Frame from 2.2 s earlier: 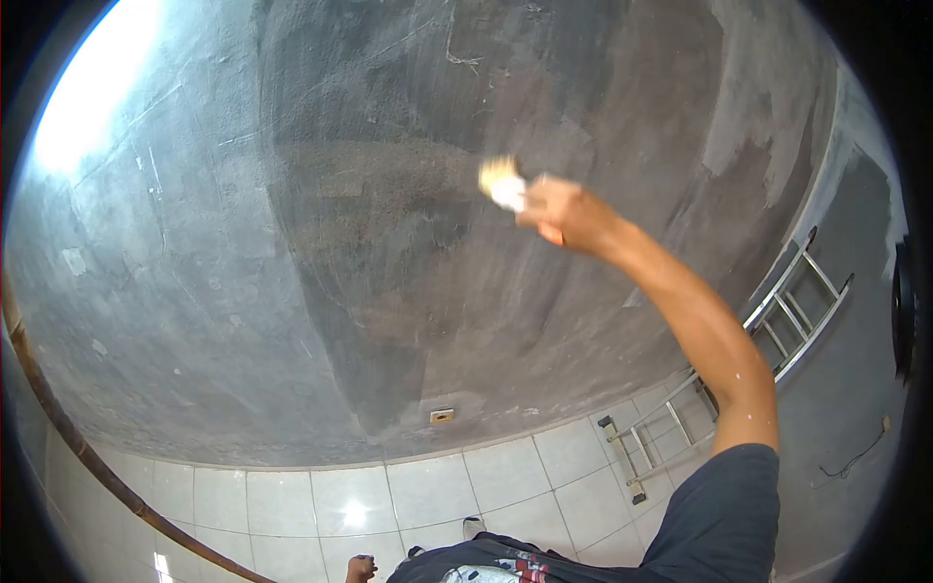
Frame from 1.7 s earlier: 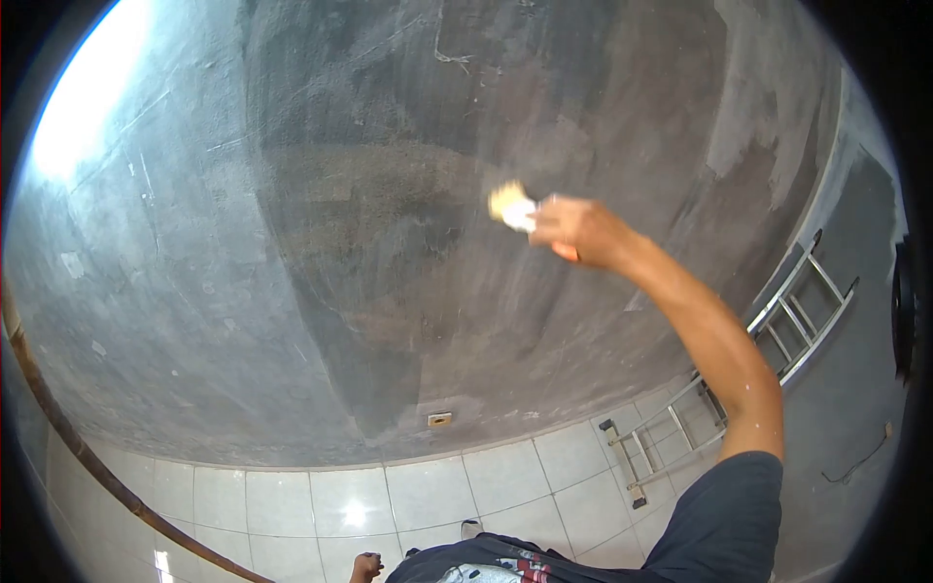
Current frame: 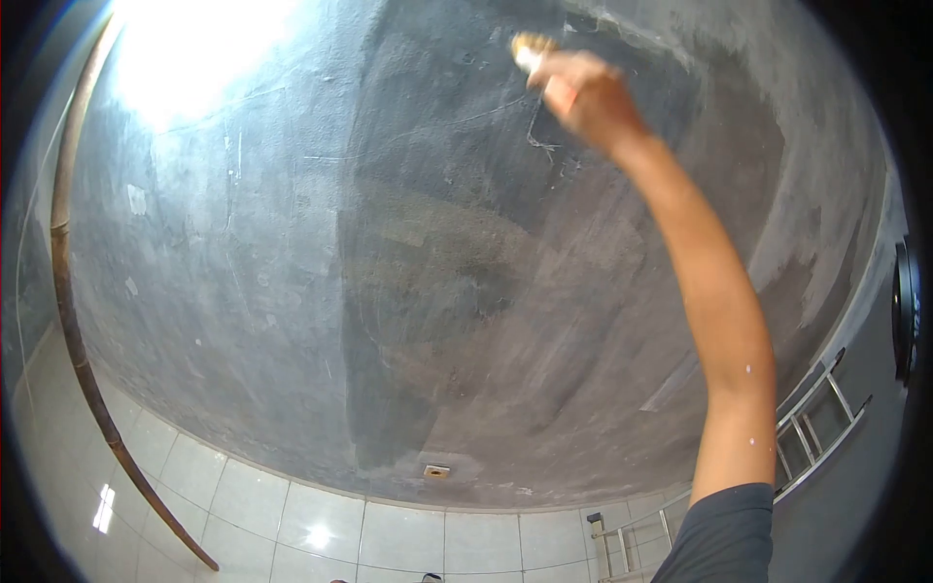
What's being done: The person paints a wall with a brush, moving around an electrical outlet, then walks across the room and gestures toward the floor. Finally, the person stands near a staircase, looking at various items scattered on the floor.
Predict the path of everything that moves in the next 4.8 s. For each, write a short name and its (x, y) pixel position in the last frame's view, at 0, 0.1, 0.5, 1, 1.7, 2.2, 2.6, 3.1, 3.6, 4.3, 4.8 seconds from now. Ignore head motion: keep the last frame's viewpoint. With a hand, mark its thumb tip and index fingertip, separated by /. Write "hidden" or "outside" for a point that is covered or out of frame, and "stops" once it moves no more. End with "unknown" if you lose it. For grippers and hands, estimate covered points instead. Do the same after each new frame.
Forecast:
paintbrush with orange-tipped handle: (535, 63) (531, 54) (514, 19) (469, 22) (363, 170) (346, 151) (355, 69) (360, 153) (420, 168) (409, 310) (378, 402)

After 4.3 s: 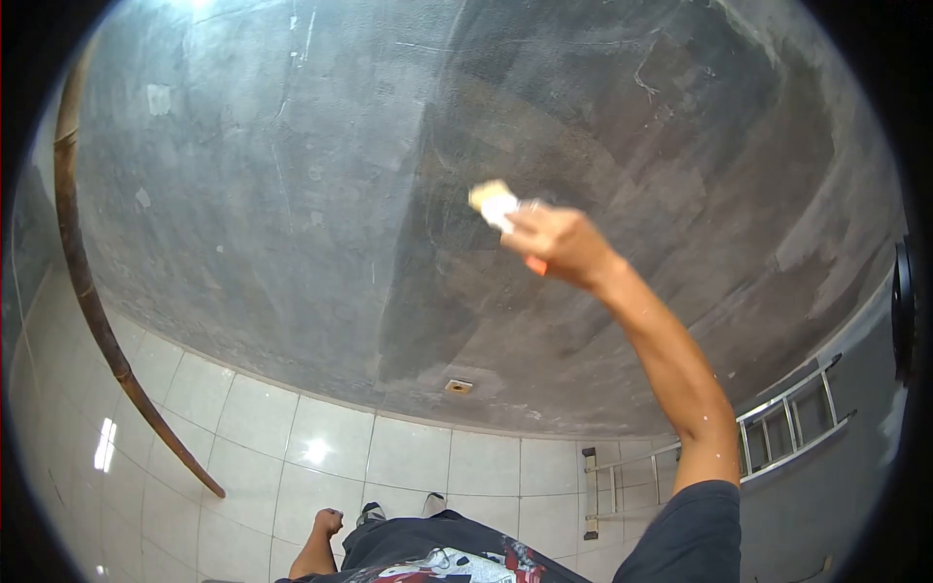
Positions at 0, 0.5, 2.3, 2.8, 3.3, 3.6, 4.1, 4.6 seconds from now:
paintbrush with orange-tipped handle: (503, 214) (439, 310) outside outside outside outside outside outside
left hand: (340, 511)/(342, 519) (344, 517)/(344, 521) (380, 563)/(377, 556) unknown
right hand: (529, 233)/(520, 230) (459, 322)/(457, 321) outside unknown

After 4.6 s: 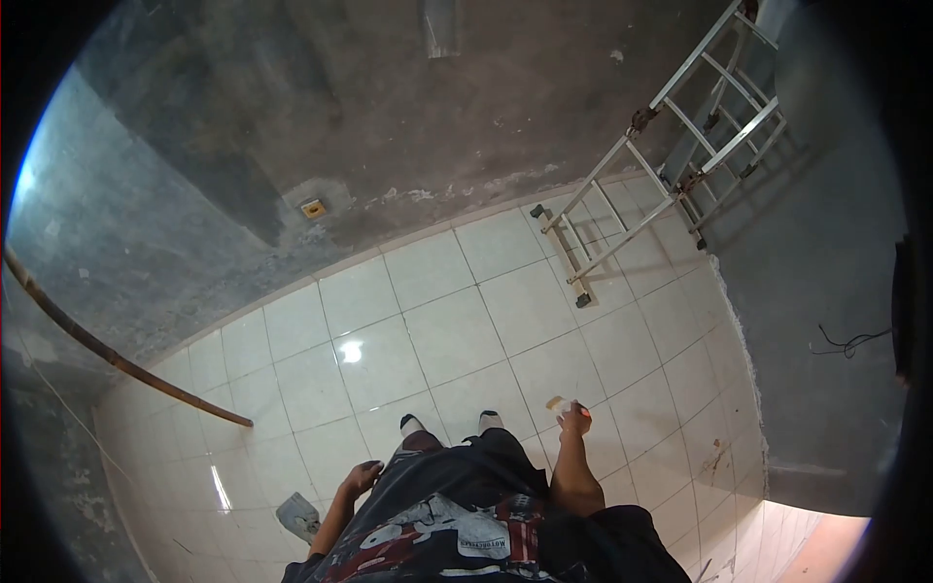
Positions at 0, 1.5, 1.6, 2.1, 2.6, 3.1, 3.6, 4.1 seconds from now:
paintbrush with orange-tipped handle: (563, 407) (573, 420) (573, 416) (540, 357) (488, 246) (445, 12) (440, 14) (477, 183)
left hand: (381, 463)/(382, 464) (403, 458)/(406, 471) (401, 453)/(404, 463) (364, 450)/(368, 459) (328, 353)/(332, 359) (320, 364)/(322, 372) (322, 295)/(325, 304) (325, 303)/(328, 304)
right hand: (574, 399)/(573, 402) (584, 414)/(583, 415) (580, 403)/(581, 404) (551, 350)/(550, 353) (504, 245)/(502, 247) (457, 21)/(460, 23) (450, 17)/(453, 18) (484, 180)/(488, 183)

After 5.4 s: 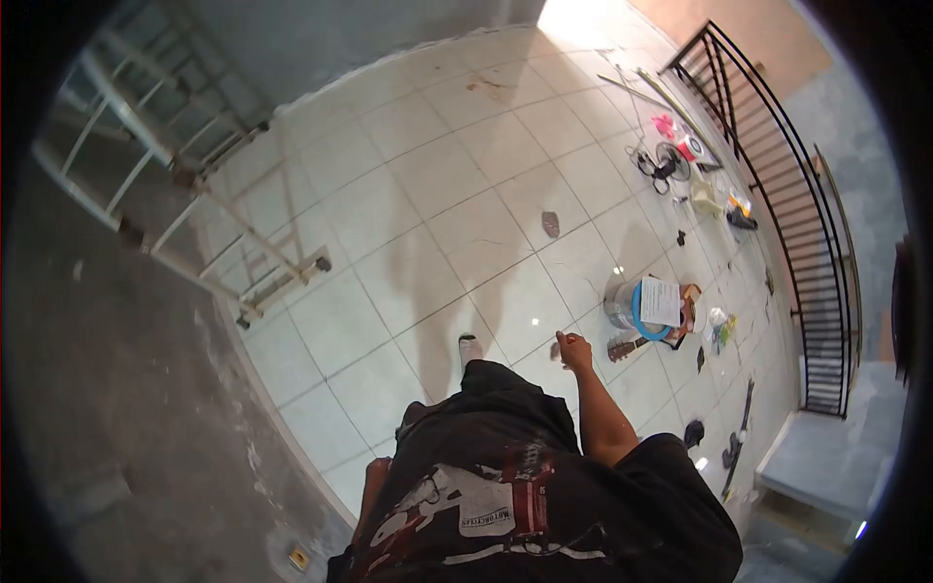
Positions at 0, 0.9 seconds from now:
paintbrush with orange-tipped handle: (557, 350) (563, 273)
left hand: (391, 462)/(389, 461) (388, 159)/(386, 164)
right hand: (559, 332)/(560, 341) (565, 250)/(563, 259)

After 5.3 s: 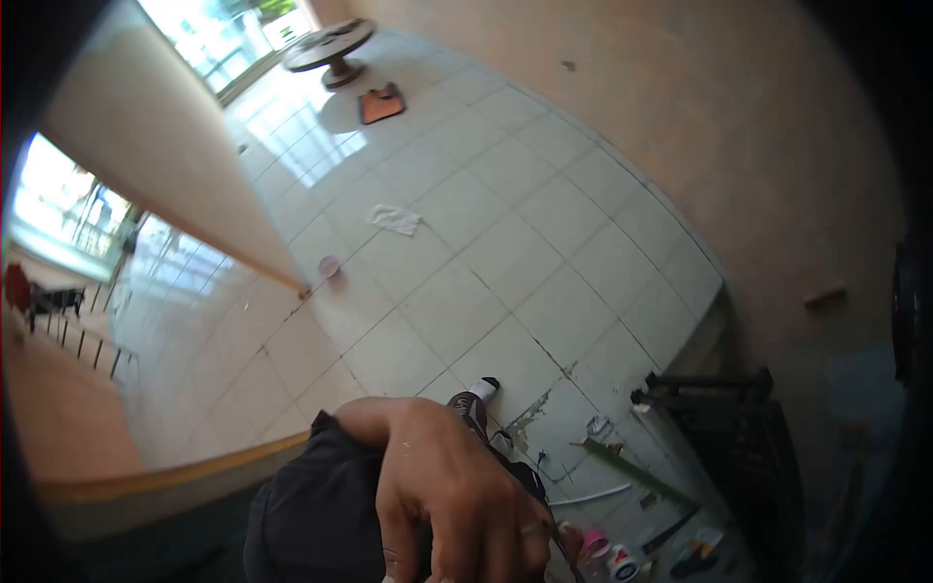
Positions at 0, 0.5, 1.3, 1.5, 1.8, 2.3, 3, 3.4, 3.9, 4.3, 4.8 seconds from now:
paintbrush with orange-tipped handle: hidden (511, 525) (575, 503) (559, 504) (561, 507) (565, 512) (553, 514) (540, 515) (525, 517) (525, 499) (522, 492)
left hand: outside (437, 370)/(445, 370) (476, 382)/(472, 375) (467, 379)/(460, 381) (466, 282)/(503, 291) (497, 250)/(560, 265) (557, 323)/(574, 302) (558, 325)/(573, 316) (552, 349)/(567, 340) (496, 408)/(502, 400) (456, 444)/(461, 416)
right hand: (558, 517)/(553, 521) (531, 526)/(521, 528) (583, 507)/(584, 504) (566, 506)/(565, 503) (539, 522)/(538, 521) (570, 515)/(571, 511) (559, 517)/(560, 513) (547, 523)/(550, 518) (541, 519)/(542, 518) (556, 514)/(550, 510) (549, 503)/(543, 499)

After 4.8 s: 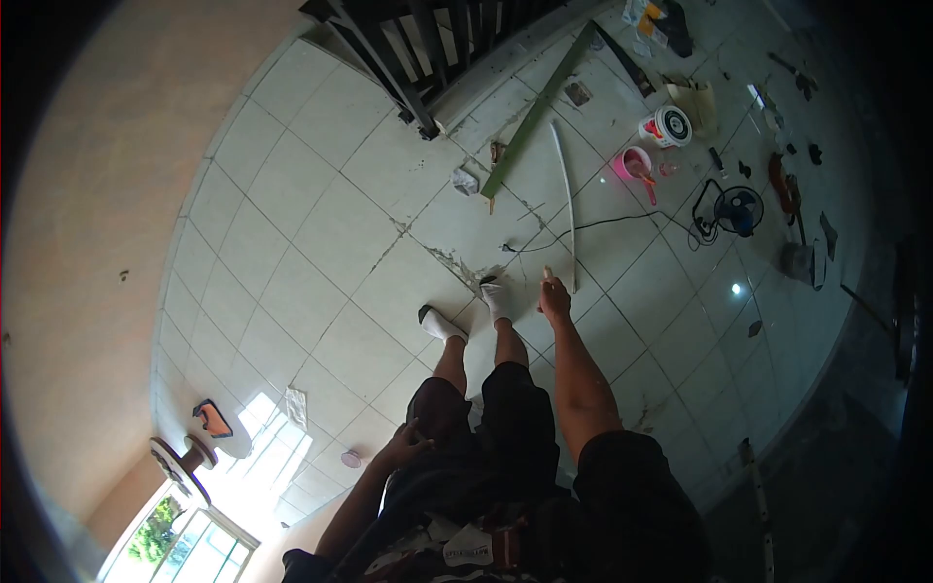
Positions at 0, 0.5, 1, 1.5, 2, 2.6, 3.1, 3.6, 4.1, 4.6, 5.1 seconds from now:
paintbrush with orange-tipped handle: (548, 277) (550, 224) stops
left hand: (433, 443)/(415, 419) (434, 439)/(420, 416) (395, 472)/(399, 464) (376, 473)/(379, 459) (362, 484)/(368, 473) (369, 499)/(377, 488) (357, 470)/(367, 446) (377, 474)/(387, 469) (399, 511)/(407, 510) (372, 462)/(376, 455) (441, 458)/(448, 450)
right hand: (545, 280)/(541, 283) (543, 303)/(546, 301) (561, 411)/(561, 404) (548, 468)/(539, 454) (516, 521)/(513, 505) (540, 467)/(539, 450) (485, 426)/(485, 400) (541, 489)/(534, 464) (557, 504)/(554, 483) (566, 502)/(562, 483) (574, 490)/(572, 477)

